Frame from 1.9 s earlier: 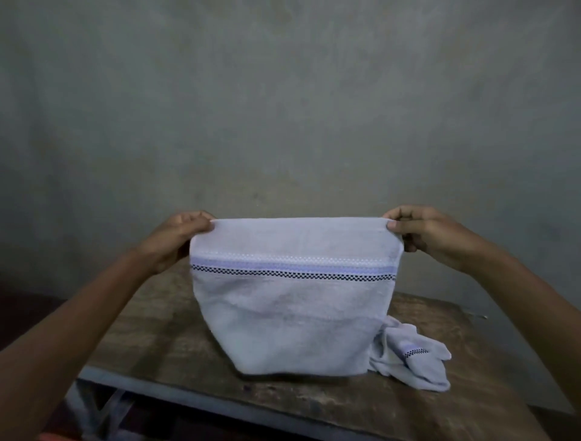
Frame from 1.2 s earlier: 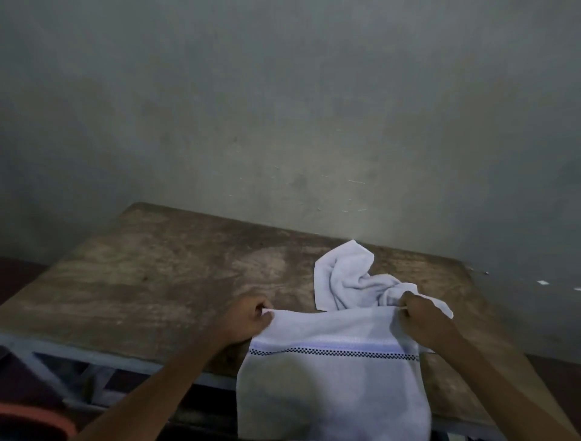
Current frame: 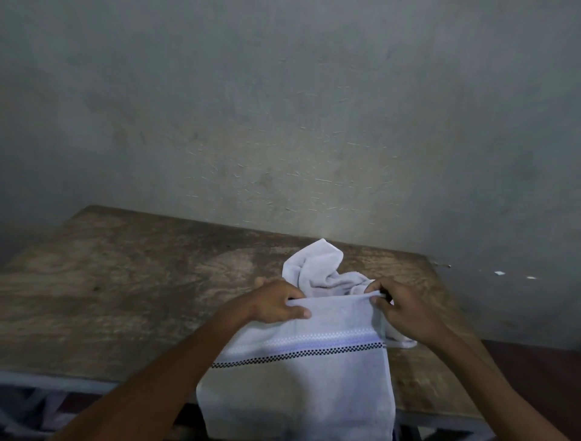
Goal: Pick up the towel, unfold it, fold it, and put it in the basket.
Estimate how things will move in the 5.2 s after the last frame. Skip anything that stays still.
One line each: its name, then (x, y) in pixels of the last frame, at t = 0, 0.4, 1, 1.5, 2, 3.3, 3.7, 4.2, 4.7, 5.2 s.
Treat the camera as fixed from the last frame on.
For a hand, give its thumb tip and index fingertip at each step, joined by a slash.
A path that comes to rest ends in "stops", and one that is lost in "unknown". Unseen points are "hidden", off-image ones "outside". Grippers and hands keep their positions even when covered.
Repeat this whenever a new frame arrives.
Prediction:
white towel with checkered stripe: (304, 368) (285, 363) (282, 351) (275, 289) (291, 216) (268, 270) (269, 212) (255, 352) (257, 327) (258, 326)
left hand: (313, 312)/(297, 317) (280, 302)/(262, 293) (206, 280)/(198, 279) (184, 188)/(184, 191) (159, 97)/(183, 90) (169, 138)/(167, 141) (146, 183)/(147, 182) (161, 345)/(156, 345) (186, 291)/(185, 295) (189, 289)/(192, 284)
right hand: (372, 295)/(365, 296) (353, 285)/(346, 285) (377, 270)/(370, 271) (386, 210)/(390, 208) (419, 135)/(438, 132) (394, 170)/(393, 172) (390, 209)/(395, 210) (349, 339)/(350, 344) (325, 292)/(323, 295) (320, 294)/(316, 286)

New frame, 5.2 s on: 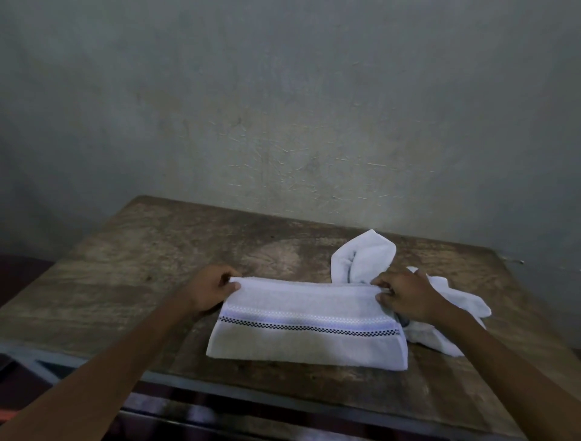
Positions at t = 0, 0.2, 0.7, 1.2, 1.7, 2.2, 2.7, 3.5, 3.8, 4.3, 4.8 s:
white towel with checkered stripe: (309, 323) (308, 323) (340, 200) (346, 175) (300, 267) (265, 298) (267, 308) (263, 317) (265, 315) (252, 319) (307, 304)
left hand: (237, 281)/(240, 276) (237, 281)/(236, 279) (219, 171)/(222, 169) (204, 119)/(211, 113) (197, 216)/(198, 213) (175, 327)/(180, 322) (250, 293)/(244, 265) (186, 338)/(168, 336) (187, 344)/(169, 343) (186, 345)/(176, 347) (294, 306)/(287, 295)
right hand: (377, 292)/(370, 282) (382, 292)/(377, 290) (464, 203)/(476, 198) (488, 168)/(510, 162) (410, 230)/(417, 225) (352, 329)/(353, 327) (278, 291)/(286, 274) (261, 283)/(259, 271) (199, 280)/(196, 270) (201, 269)/(198, 267) (294, 237)/(294, 234)

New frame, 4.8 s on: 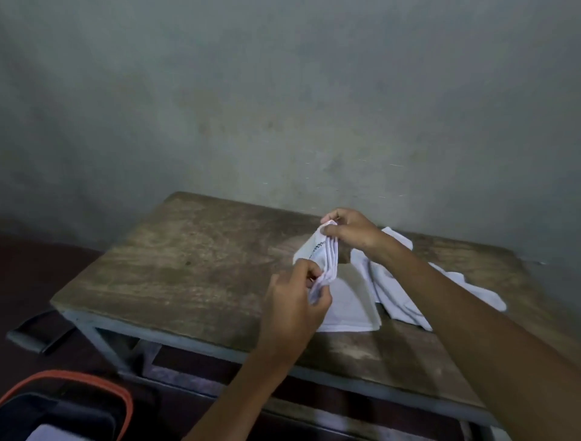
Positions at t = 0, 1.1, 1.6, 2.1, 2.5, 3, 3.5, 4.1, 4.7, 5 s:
white towel with checkered stripe: (334, 286) (336, 295) (319, 316) (319, 308) (314, 306) (313, 305) (318, 305) stops
left hand: (323, 286)/(319, 276) (325, 279)/(326, 260) (303, 331)/(274, 327) (308, 298)/(300, 274) (272, 318)/(274, 327) (272, 326)/(261, 339) (339, 289)/(340, 282) (338, 301)/(334, 276) (335, 296)/(330, 275) (297, 297)/(284, 275)
right hand: (322, 229)/(323, 226) (344, 288)/(351, 273) (338, 314)/(342, 299) (329, 303)/(338, 281) (301, 296)/(307, 272) (303, 292)/(306, 273) (373, 321)/(374, 322) (341, 337)/(343, 333) (349, 333)/(363, 344) (342, 298)/(356, 298)

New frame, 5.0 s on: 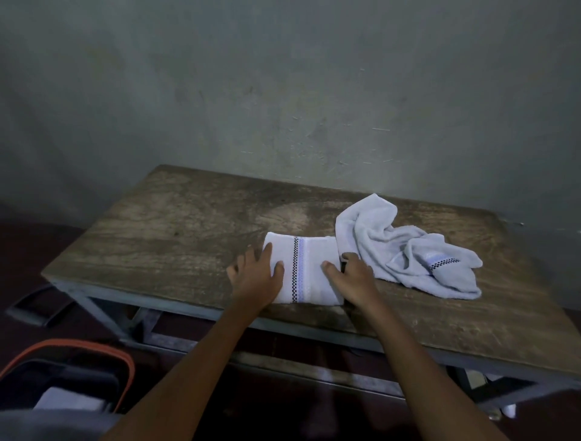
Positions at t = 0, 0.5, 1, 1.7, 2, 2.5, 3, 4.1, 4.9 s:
white towel with checkered stripe: (302, 269) (302, 271) (267, 206) outside outside (37, 440) outside outside outside
left hand: (280, 261)/(267, 241) (277, 258)/(268, 247) (232, 197)/(220, 178) outside outside outside outside outside (326, 267)/(312, 258)
right hand: (322, 260)/(337, 260) (320, 263)/(328, 263) (299, 188)/(303, 190) outside/(13, 265) outside (39, 400)/(45, 390) (37, 434)/(26, 414) outside (376, 282)/(375, 271)

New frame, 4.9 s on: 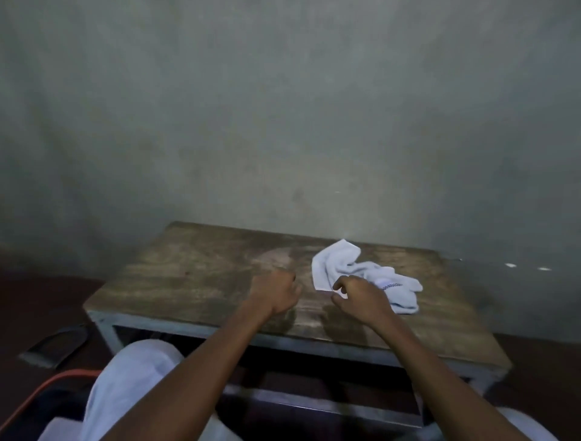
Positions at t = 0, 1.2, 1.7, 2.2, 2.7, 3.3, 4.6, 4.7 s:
white towel with checkered stripe: (365, 277) (361, 283) (335, 217) (314, 169) (308, 165) (323, 199) (315, 280) (314, 281)
left hand: (299, 283)/(292, 280) (318, 259)/(318, 260) (293, 176)/(291, 179) (247, 68)/(242, 74) (235, 12)/(234, 14) (256, 61)/(253, 62) (270, 305)/(268, 301) (272, 311)/(269, 305)
right hand: (333, 292)/(334, 288) (328, 246)/(324, 250) (367, 123)/(365, 127) (399, 44)/(398, 54) (428, 8)/(427, 11) (411, 70)/(408, 70) (378, 300)/(372, 297) (377, 301)/(371, 295)

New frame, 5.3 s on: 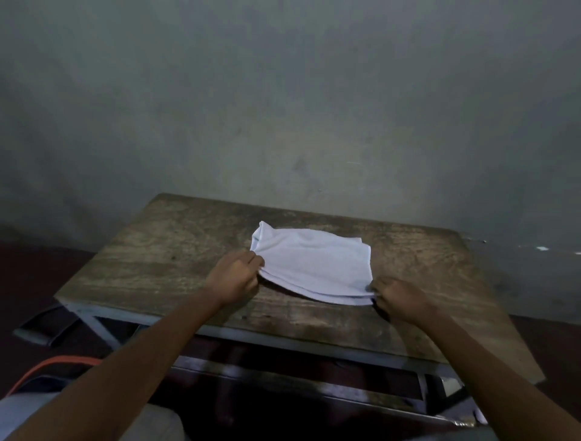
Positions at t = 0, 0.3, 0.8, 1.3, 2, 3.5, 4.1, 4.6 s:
white towel with checkered stripe: (313, 264) (307, 267) (305, 267) (302, 263) (320, 168) (307, 276) (309, 279) (308, 270)
left hand: (251, 275)/(252, 270) (237, 304)/(238, 295) (236, 309)/(237, 301) (242, 286)/(244, 286) (222, 64)/(226, 56) (234, 303)/(235, 301) (250, 259)/(251, 259) (256, 242)/(256, 243)
right hand: (376, 299)/(373, 289) (368, 316)/(365, 304) (366, 305)/(361, 300) (365, 299)/(365, 297) (449, 79)/(456, 76) (392, 306)/(387, 308) (373, 271)/(368, 269) (361, 250)/(357, 250)

